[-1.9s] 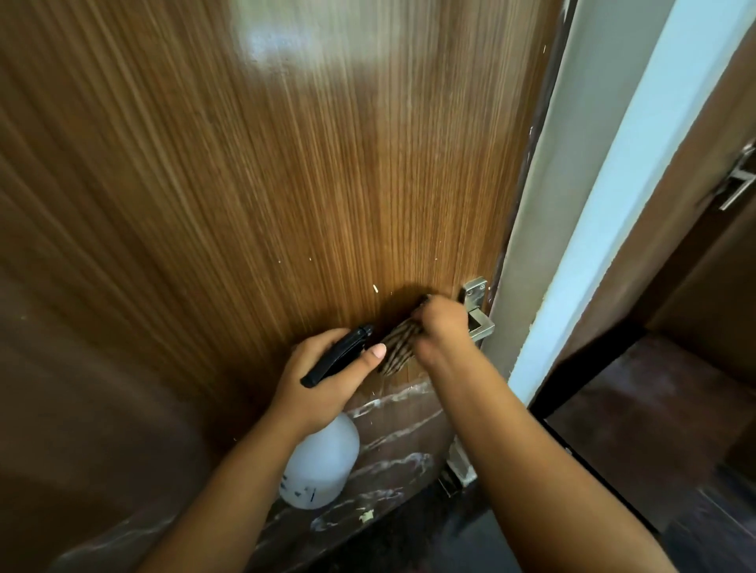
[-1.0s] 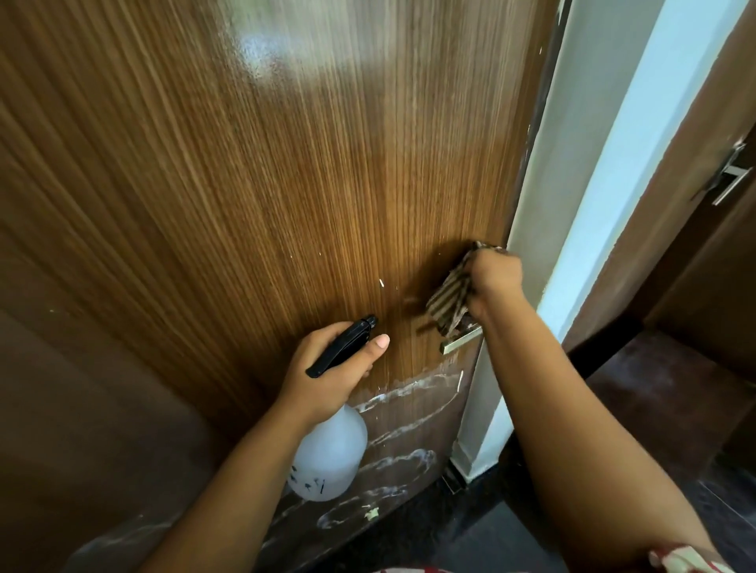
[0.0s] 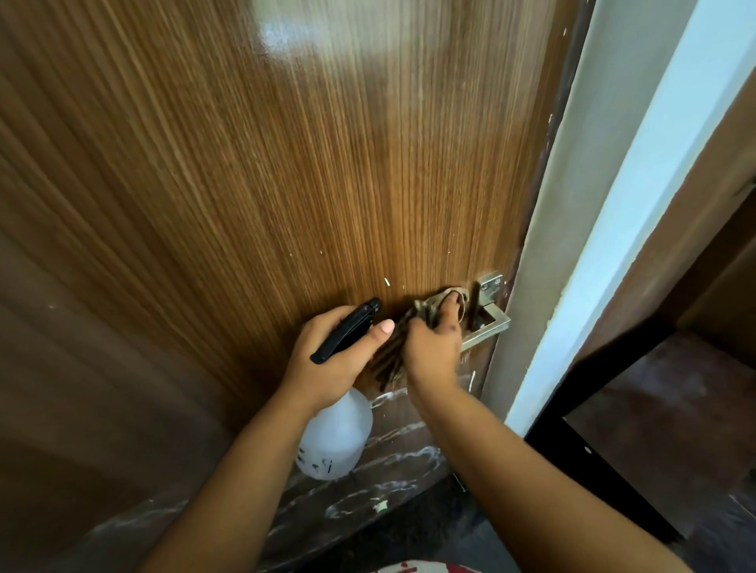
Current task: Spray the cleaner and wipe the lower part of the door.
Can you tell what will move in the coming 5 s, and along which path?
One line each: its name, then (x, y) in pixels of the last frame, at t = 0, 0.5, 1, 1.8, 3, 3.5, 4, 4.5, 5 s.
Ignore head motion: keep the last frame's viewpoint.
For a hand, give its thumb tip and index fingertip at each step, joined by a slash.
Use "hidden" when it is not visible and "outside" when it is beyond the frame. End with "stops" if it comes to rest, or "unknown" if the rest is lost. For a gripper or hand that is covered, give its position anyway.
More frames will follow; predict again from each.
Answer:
white spray bottle with black trigger: (338, 417) (339, 429) (346, 425) (377, 429) (400, 459) (403, 468) (343, 531) outside outside
brown striped cloth: (413, 321) (451, 294) (429, 309) (436, 379) (414, 378) (428, 368) (404, 372) (382, 368) (188, 443)
left hand: (391, 323)/(375, 341) (389, 335)/(377, 355) (392, 329)/(383, 347) (427, 335)/(404, 357) (432, 354)/(411, 376) (429, 365)/(413, 386) (354, 409)/(346, 432) (264, 484)/(251, 480) outside
right hand: (414, 318)/(450, 287) (458, 276)/(497, 260) (432, 295)/(462, 279) (450, 358)/(477, 331) (396, 394)/(432, 365) (412, 378)/(449, 351) (392, 379)/(440, 349) (391, 412)/(365, 369) (204, 475)/(162, 465)

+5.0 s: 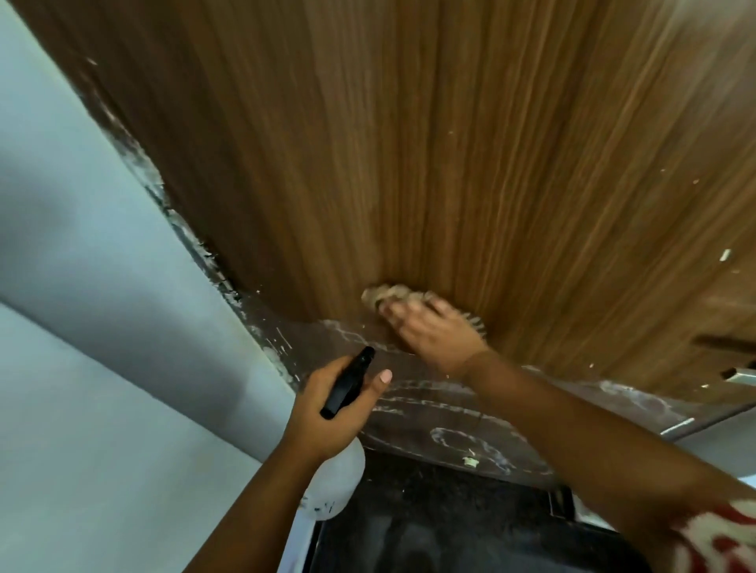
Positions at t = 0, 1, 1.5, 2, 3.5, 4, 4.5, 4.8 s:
white spray bottle with black trigger: (339, 467) (272, 437) (292, 396) (287, 390) (289, 412) (293, 433) (387, 418) (388, 415)
brown striped cloth: (413, 302) (317, 300) (315, 307) (261, 276) (425, 336) (311, 347) (548, 372) (427, 350)
left hand: (386, 372)/(373, 382) (286, 352)/(285, 372) (283, 339)/(281, 341) (269, 347)/(272, 344) (283, 367)/(289, 370) (295, 394)/(302, 385) (409, 384)/(409, 383) (408, 369)/(408, 377)
right hand: (413, 333)/(391, 307) (314, 331)/(293, 307) (311, 332)/(295, 302) (270, 295)/(248, 269) (408, 349)/(430, 331) (301, 366)/(288, 347) (522, 372)/(556, 363) (419, 365)/(412, 352)

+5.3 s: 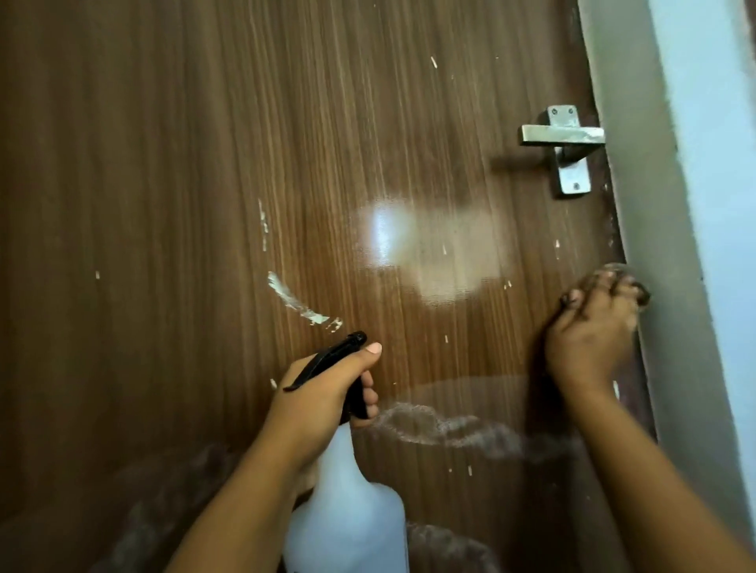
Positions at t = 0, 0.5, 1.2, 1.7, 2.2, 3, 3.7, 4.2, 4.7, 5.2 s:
white spray bottle with black trigger: (345, 502) (430, 450) (412, 498) (415, 552) outside outside outside outside outside outside
brown striped cloth: (608, 289) (594, 252) (575, 296) (460, 378) (509, 399) (534, 395) (613, 417) (557, 414) (503, 412) (537, 423)
left hand: (384, 349)/(377, 382) (452, 328)/(450, 348) (430, 353)/(427, 379) (445, 400)/(448, 415) (465, 449)/(458, 469) (411, 493)/(393, 529) (448, 537)/(440, 567) unknown
right hand: (576, 296)/(604, 276) (570, 275)/(585, 245) (555, 319)/(571, 286) (468, 425)/(454, 387) (498, 443)/(499, 397) (503, 429)/(519, 386) (589, 433)/(609, 404) unknown

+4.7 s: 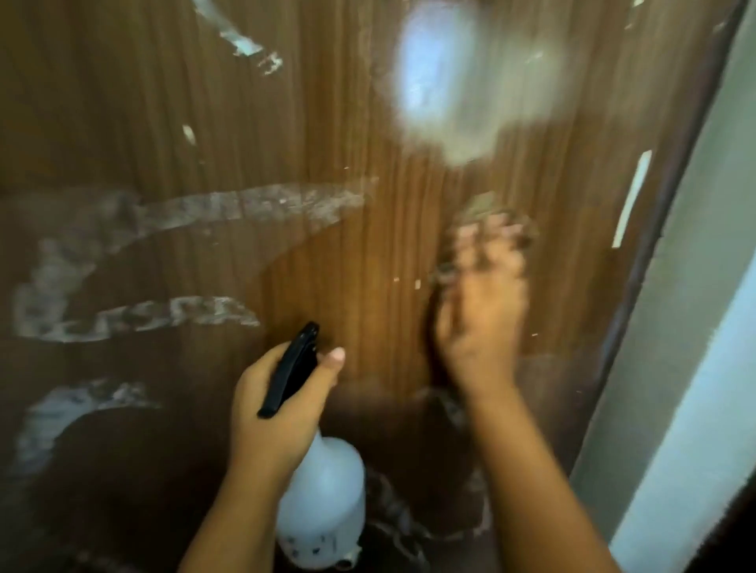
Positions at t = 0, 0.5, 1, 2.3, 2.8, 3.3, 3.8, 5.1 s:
white spray bottle with black trigger: (321, 473) (220, 474) (140, 452) outside outside outside outside outside
brown striped cloth: (484, 234) (518, 251) (428, 226) (140, 77) outside outside outside outside
left hand: (328, 337)/(326, 353) (248, 346)/(256, 352) (199, 311)/(199, 316) outside outside outside outside outside
right hand: (437, 290)/(452, 236) (506, 259)/(549, 232) (403, 263)/(426, 220) (132, 147)/(128, 77) (33, 206)/outside outside outside outside

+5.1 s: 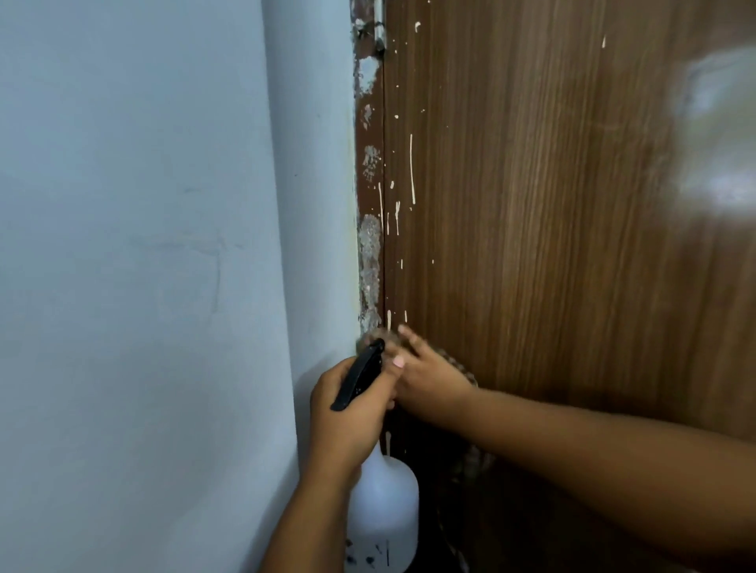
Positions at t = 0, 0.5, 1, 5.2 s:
white spray bottle with black trigger: (380, 487) (379, 538) (395, 529) outside
brown striped cloth: (408, 348) (567, 289) (393, 368) outside
left hand: (397, 357)/(398, 357) (418, 420)/(409, 418) (402, 405)/(402, 397) outside
right hand: (408, 394)/(396, 365) (528, 324)/(554, 283) (438, 414)/(433, 404) outside

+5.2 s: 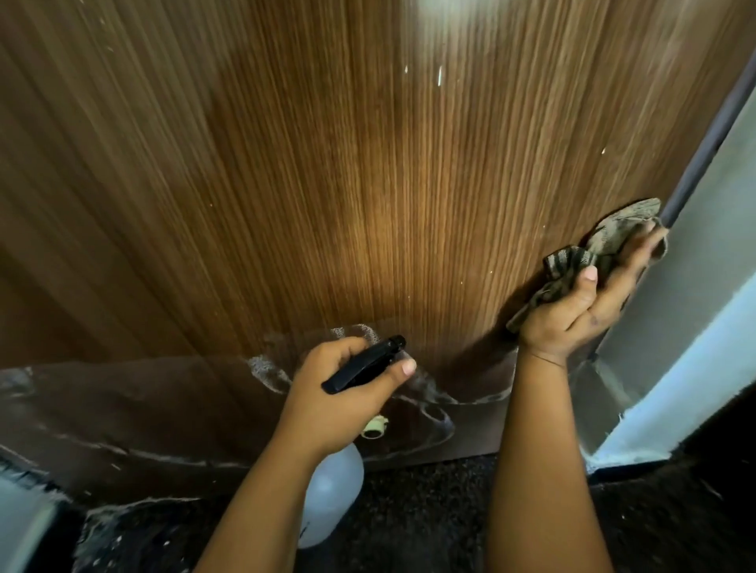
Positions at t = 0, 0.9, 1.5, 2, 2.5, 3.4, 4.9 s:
white spray bottle with black trigger: (332, 475) (337, 472) (333, 472) (296, 525) (251, 523) outside outside
brown striped cloth: (591, 254) (554, 293) (530, 346) (522, 301) (438, 310) (253, 400) outside
left hand: (412, 359)/(394, 367) (388, 348)/(371, 371) (377, 355)/(367, 368) (329, 392)/(329, 408) (269, 405)/(274, 412) (192, 431)/(189, 436) outside
right hand: (599, 264)/(645, 241) (529, 292)/(569, 279) (515, 337)/(547, 337) (498, 304)/(539, 291) (399, 324)/(446, 293) (272, 428)/(239, 418) outside

